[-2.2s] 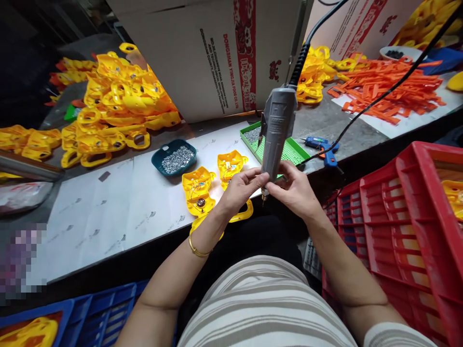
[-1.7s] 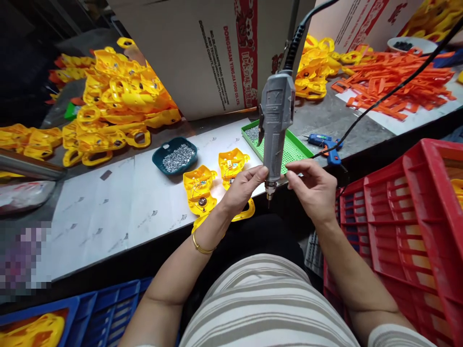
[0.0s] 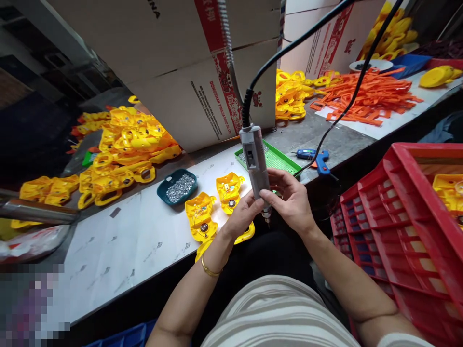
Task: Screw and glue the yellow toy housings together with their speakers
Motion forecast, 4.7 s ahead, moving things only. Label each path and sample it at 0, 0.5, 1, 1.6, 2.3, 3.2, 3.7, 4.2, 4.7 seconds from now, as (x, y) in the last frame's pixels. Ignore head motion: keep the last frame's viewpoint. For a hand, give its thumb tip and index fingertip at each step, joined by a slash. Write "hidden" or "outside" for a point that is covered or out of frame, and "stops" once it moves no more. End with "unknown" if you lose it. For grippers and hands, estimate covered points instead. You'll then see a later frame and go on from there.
grey electric screwdriver: (257, 169) (264, 171) (260, 166) (261, 166) (258, 165) (262, 165) (266, 163) (264, 165) (263, 161)
right hand: (261, 191)/(263, 169) (274, 180)/(275, 174) (265, 187)/(265, 172) (271, 187)/(262, 174) (268, 185)/(262, 172) (275, 185)/(273, 185) (277, 194)/(277, 197) (273, 186)/(270, 179) (272, 185)/(274, 181)

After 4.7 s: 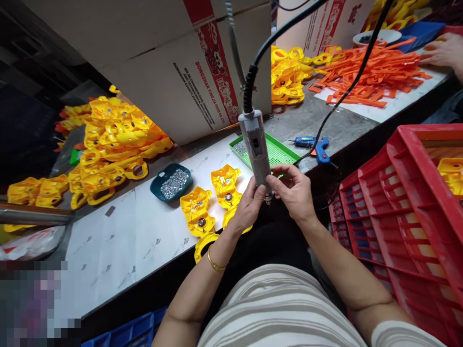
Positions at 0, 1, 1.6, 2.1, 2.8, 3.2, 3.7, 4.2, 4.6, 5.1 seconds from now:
grey electric screwdriver: (257, 152) (257, 150) (256, 152) (254, 153) (250, 149) (251, 150) (248, 150) (258, 152) (280, 158) (274, 159)
left hand: (264, 185)/(271, 176) (264, 183)/(271, 179) (263, 184)/(269, 179) (261, 185)/(267, 180) (258, 182)/(264, 176) (259, 182)/(263, 178) (257, 181)/(265, 175) (258, 184)/(270, 178) (280, 188)/(267, 174) (273, 186)/(261, 176)
right hand: (267, 178)/(270, 173) (267, 175)/(263, 169) (267, 173)/(261, 169) (265, 177)/(259, 170) (267, 176)/(267, 171) (266, 178)/(265, 172) (264, 193)/(269, 197) (281, 181)/(280, 176) (267, 181)/(264, 171) (259, 174)/(257, 169)

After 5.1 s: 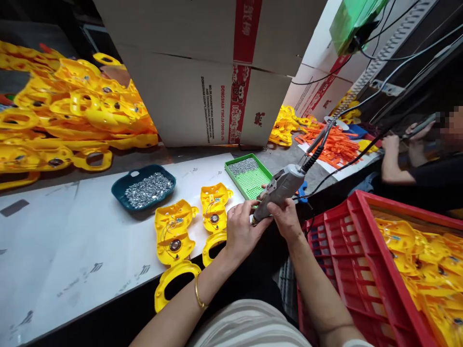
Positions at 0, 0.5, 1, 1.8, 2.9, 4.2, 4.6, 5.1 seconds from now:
grey electric screwdriver: (279, 192) (289, 178) (274, 171) (254, 187) (276, 170) (268, 193) (259, 196) (255, 197)
yellow toy housing with speaker: (175, 244) (175, 244) (176, 241) (191, 225) (204, 216) stops
left hand: (270, 217)/(260, 204) (227, 227)/(229, 221) (182, 251)/(180, 239) (196, 245)/(186, 221) (158, 192)/(151, 187) (225, 230)/(224, 230) (228, 235)/(226, 236) (229, 235)/(229, 234)
right hand: (268, 204)/(261, 198) (286, 184)/(271, 176) (255, 191)/(251, 179) (249, 190)/(245, 181) (255, 175)/(254, 173) (262, 199)/(253, 189) (251, 205)/(245, 194) (247, 202)/(242, 194)

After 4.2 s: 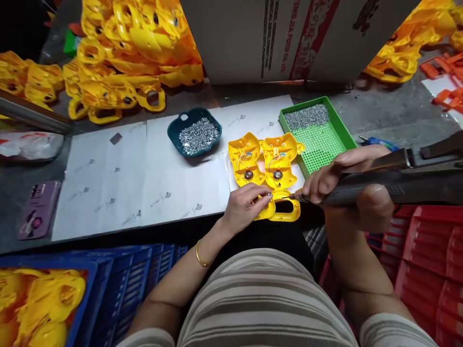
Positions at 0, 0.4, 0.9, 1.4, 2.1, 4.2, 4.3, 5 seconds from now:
grey electric screwdriver: (394, 180) (362, 182) (353, 181) (350, 180) (339, 179) (346, 164) (339, 167) (356, 173)
left hand: (271, 196)/(270, 196) (273, 201)/(271, 201) (273, 201)/(274, 200) (273, 201)/(274, 201) (275, 202)/(275, 197) (296, 232)/(295, 205) (292, 220)/(287, 198) (207, 133)/(209, 135)
right hand: (370, 190)/(347, 162) (338, 192)/(324, 167) (332, 187)/(319, 167) (334, 183)/(324, 170) (317, 186)/(311, 165) (344, 168)/(328, 151) (364, 163)/(339, 148) unknown

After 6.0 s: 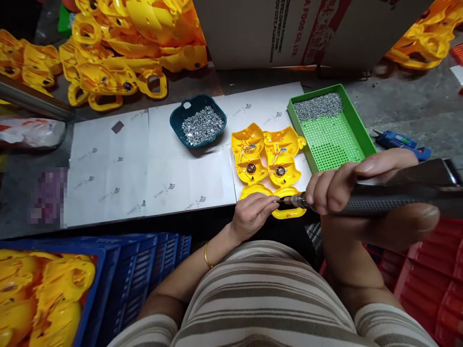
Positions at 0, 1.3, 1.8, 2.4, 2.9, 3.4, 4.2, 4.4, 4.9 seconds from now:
grey electric screwdriver: (391, 195) (369, 154) (354, 143) (378, 145) (460, 145) (395, 160) (365, 171) (355, 168) (346, 166)
left hand: (275, 207)/(279, 201) (295, 223)/(295, 196) (290, 213)/(296, 197) (306, 220)/(304, 196) (215, 129)/(202, 123) (197, 114)/(200, 123) (266, 191)/(264, 189) (268, 194)/(269, 192) (268, 197)/(263, 181)
right hand: (435, 213)/(372, 180) (321, 166)/(311, 144) (299, 161)/(289, 146) (346, 160)/(330, 137) (399, 150)/(382, 136) (390, 164)/(379, 142) (353, 188)/(326, 164) (340, 187)/(317, 164) (332, 182)/(307, 157)

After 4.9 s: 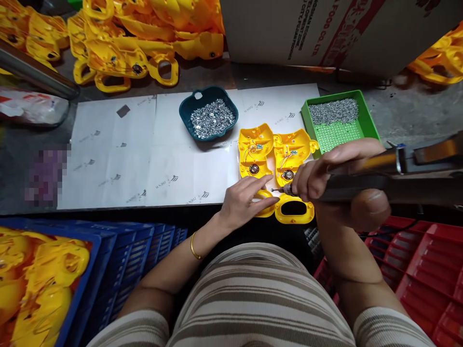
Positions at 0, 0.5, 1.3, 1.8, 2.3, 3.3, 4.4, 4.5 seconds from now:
grey electric screwdriver: (391, 179) (363, 146) (337, 147) (351, 137) (368, 179) (372, 178) (347, 173) (347, 171)
left hand: (275, 199)/(271, 182) (266, 216)/(272, 189) (270, 216)/(274, 189) (277, 222)/(277, 191) (212, 126)/(214, 123) (263, 188)/(265, 171) (267, 196)/(269, 172) (265, 195)/(257, 168)
right hand: (373, 196)/(337, 163) (305, 165)/(293, 141) (272, 172)/(271, 166) (351, 164)/(314, 144) (396, 196)/(351, 169) (392, 186)/(353, 168) (331, 190)/(305, 163) (335, 187)/(309, 160)

